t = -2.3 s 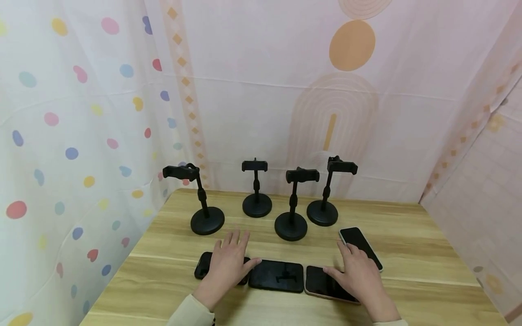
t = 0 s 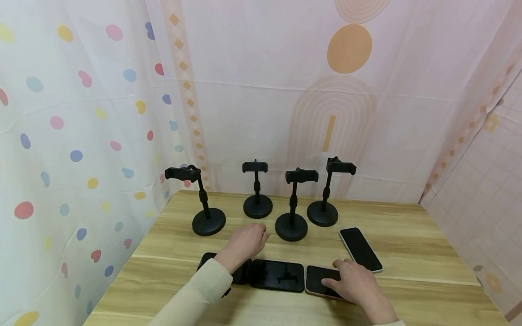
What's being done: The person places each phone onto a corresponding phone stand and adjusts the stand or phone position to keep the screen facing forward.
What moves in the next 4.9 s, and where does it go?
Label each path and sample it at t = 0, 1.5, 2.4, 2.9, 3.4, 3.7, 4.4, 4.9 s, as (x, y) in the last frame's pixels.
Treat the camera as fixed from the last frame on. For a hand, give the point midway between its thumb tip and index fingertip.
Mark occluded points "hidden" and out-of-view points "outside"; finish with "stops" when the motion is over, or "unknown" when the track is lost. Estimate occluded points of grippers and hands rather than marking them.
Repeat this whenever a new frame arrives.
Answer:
left hand: (253, 236) (287, 191) (282, 198) (284, 194) (280, 192) (277, 183) (285, 177) (284, 176)
right hand: (315, 273) (319, 283) (319, 285) (322, 283) stops

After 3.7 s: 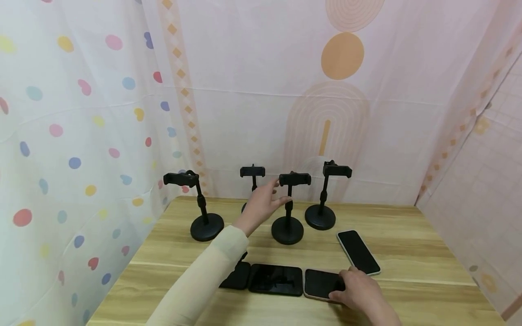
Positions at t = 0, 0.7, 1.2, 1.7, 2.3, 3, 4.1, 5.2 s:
pink-cased smartphone: (329, 285) (329, 285) (329, 285) (329, 285) (330, 288) (333, 290) (331, 272) (331, 254)
right hand: (321, 286) (321, 284) (321, 285) (321, 289) (325, 295) (329, 299) (326, 283) (325, 265)

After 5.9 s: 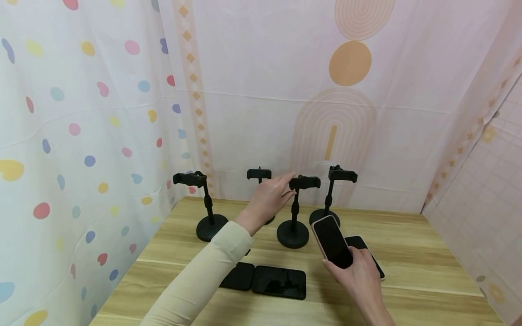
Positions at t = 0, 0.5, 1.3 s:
pink-cased smartphone: (333, 243) (324, 226) (310, 199)
right hand: (323, 253) (310, 235) (293, 207)

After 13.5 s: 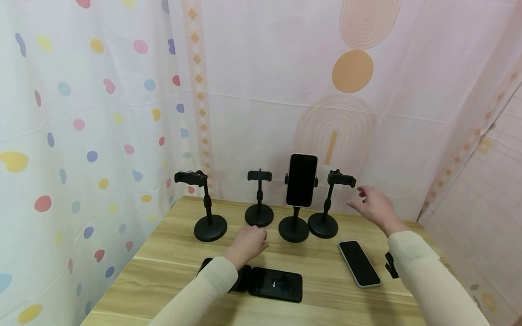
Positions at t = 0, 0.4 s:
right hand: (338, 195) (333, 179)

